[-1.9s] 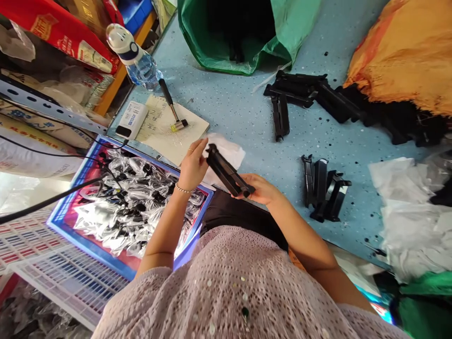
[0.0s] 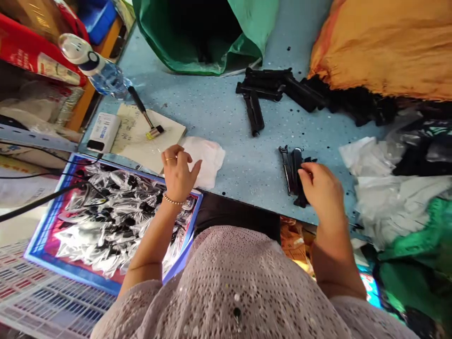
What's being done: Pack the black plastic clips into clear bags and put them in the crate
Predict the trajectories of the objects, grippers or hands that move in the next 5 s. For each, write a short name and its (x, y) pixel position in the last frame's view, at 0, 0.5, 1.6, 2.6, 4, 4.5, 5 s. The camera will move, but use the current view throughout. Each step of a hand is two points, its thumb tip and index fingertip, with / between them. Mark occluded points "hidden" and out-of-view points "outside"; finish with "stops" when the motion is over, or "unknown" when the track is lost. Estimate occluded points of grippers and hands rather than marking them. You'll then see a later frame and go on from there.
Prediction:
black plastic clip bundle: (292, 170) (272, 156) (211, 161) hidden hidden hidden hidden
black plastic clip bundle: (304, 191) (304, 191) (304, 191) (304, 191) (202, 159) (203, 183) (217, 171)
left hand: (198, 162)/(193, 162) (189, 164)/(194, 155) (220, 194)/(227, 176) unknown
right hand: (298, 173)/(296, 167) (285, 159)/(282, 159) (218, 172)/(213, 175) (220, 191)/(220, 190) (210, 164)/(207, 165) (211, 183)/(208, 172) (219, 177)/(215, 183)

